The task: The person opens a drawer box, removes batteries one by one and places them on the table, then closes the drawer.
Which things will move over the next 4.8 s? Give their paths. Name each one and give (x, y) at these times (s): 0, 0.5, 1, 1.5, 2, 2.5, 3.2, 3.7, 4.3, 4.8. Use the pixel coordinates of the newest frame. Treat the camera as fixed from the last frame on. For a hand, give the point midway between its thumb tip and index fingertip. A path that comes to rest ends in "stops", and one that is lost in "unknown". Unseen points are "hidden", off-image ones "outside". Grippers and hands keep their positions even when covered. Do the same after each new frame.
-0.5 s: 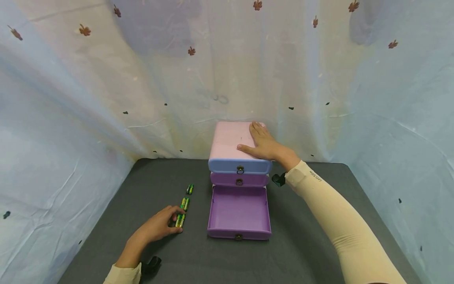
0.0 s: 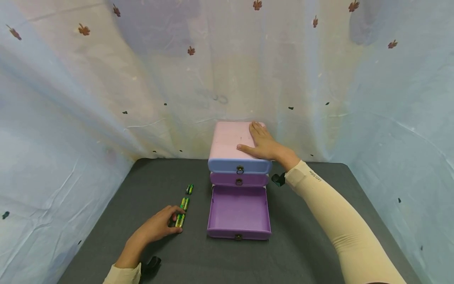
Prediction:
left hand: (181, 224) (183, 221) (192, 220) (208, 224) (217, 226) (226, 238) (232, 252) (233, 251) (235, 254) (237, 254)

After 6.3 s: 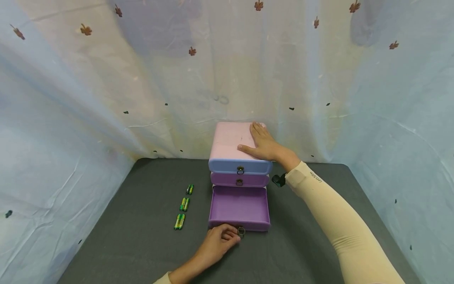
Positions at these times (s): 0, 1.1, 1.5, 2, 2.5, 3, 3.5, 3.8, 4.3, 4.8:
purple drawer with ring pull: (240, 207) (238, 203) (239, 202) (239, 199) (239, 198) (239, 196) (239, 195) stops
left hand: (237, 238) (235, 226) (235, 223) (235, 218) (236, 215) (236, 211) (235, 207) (235, 205) (235, 202) (235, 200)

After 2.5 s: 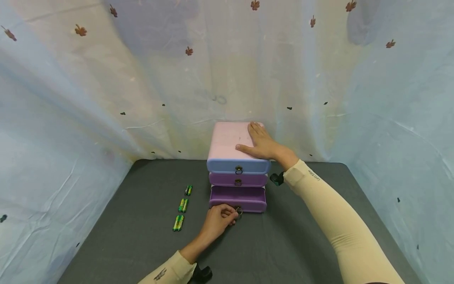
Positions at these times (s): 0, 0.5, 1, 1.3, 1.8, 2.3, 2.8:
left hand: (235, 215) (235, 212) (234, 208) (234, 205) (234, 202) stops

